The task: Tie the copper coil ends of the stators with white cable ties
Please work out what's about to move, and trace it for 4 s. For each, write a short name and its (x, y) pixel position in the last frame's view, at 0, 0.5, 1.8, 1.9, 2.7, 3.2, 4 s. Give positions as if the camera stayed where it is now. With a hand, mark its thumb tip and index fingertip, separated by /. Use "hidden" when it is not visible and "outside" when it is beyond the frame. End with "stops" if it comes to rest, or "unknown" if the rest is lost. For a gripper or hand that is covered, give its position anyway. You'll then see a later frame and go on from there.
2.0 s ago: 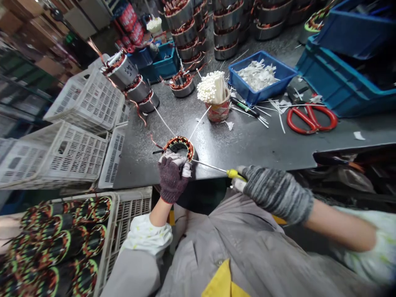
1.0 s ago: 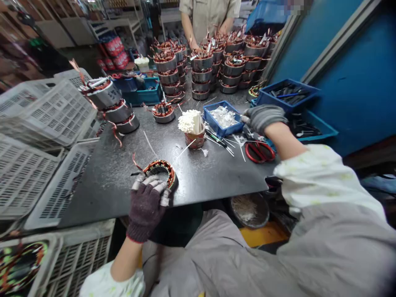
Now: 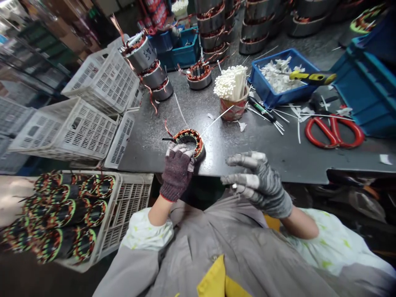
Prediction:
small stator with copper coils and green insulation: (188, 146) (187, 146) (185, 145) (184, 145) (184, 145) (184, 145) (198, 151)
white cable tie: (235, 186) (218, 143) (199, 157) (199, 156) (201, 158) (200, 157) (219, 173)
left hand: (191, 160)/(195, 153) (191, 161)/(195, 152) (193, 157)/(196, 150) (195, 160)/(197, 151) (196, 162)/(198, 152) (195, 159)/(197, 151) (201, 166)/(203, 161)
right hand: (237, 184)/(225, 181) (236, 167)/(224, 166) (200, 156)/(203, 159) (199, 157)/(202, 158) (200, 157)/(199, 157) (201, 149)/(207, 156) (234, 129)/(225, 136)

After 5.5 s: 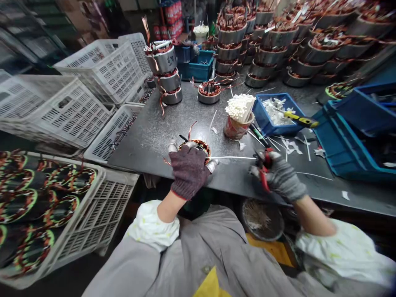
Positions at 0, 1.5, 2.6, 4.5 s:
small stator with copper coils and green insulation: (194, 153) (195, 155) (192, 152) (183, 144)
red-handled scissors: (265, 168) (233, 163) (260, 160) (266, 136)
left hand: (212, 160)/(204, 159) (192, 168)/(194, 158) (198, 171)/(202, 155) (145, 157)/(147, 164)
right hand: (247, 165)/(254, 157) (224, 165)/(232, 157) (258, 162)/(265, 159) (185, 149)/(184, 151)

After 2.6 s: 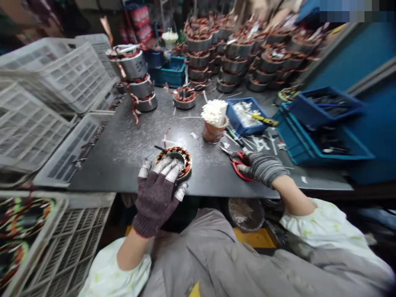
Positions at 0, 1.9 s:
small stator with copper coils and green insulation: (174, 163) (164, 155)
red-handled scissors: (239, 162) (242, 140)
left hand: (182, 182)/(184, 166) (118, 178)/(122, 186)
right hand: (238, 164)/(244, 160) (166, 160)/(165, 162)

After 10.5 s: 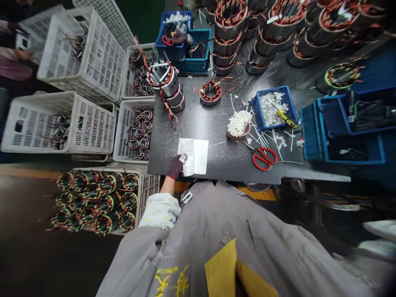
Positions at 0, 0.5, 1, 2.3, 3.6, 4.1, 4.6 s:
white paper notebook: (193, 157) (190, 150) (189, 142) stops
blue pen: hidden (211, 163) (190, 159) (181, 148) stops
left hand: (183, 152)/(183, 151) (166, 152)/(169, 153) unknown

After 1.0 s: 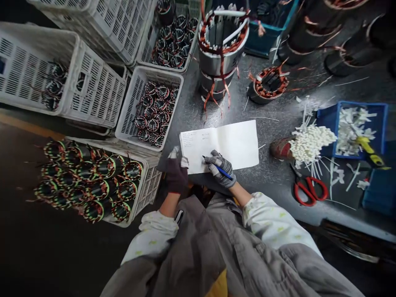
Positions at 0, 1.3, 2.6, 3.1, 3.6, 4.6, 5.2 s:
blue pen: (219, 168) (210, 150) (208, 153) stops
right hand: (211, 166)/(205, 161) (197, 145)/(200, 145) stops

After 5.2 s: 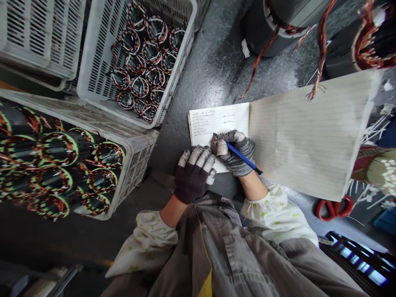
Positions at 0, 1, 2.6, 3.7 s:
white paper notebook: (251, 138) (251, 138) (251, 138) (233, 125)
blue pen: (239, 155) (242, 155) (231, 189) (227, 176)
left hand: (214, 171)/(215, 156) (214, 172)/(216, 156) (142, 201)/(138, 197) (127, 206)/(111, 195)
right hand: (219, 141)/(219, 140) (221, 142)/(222, 140) (213, 183)/(215, 168) (212, 176)/(222, 157)

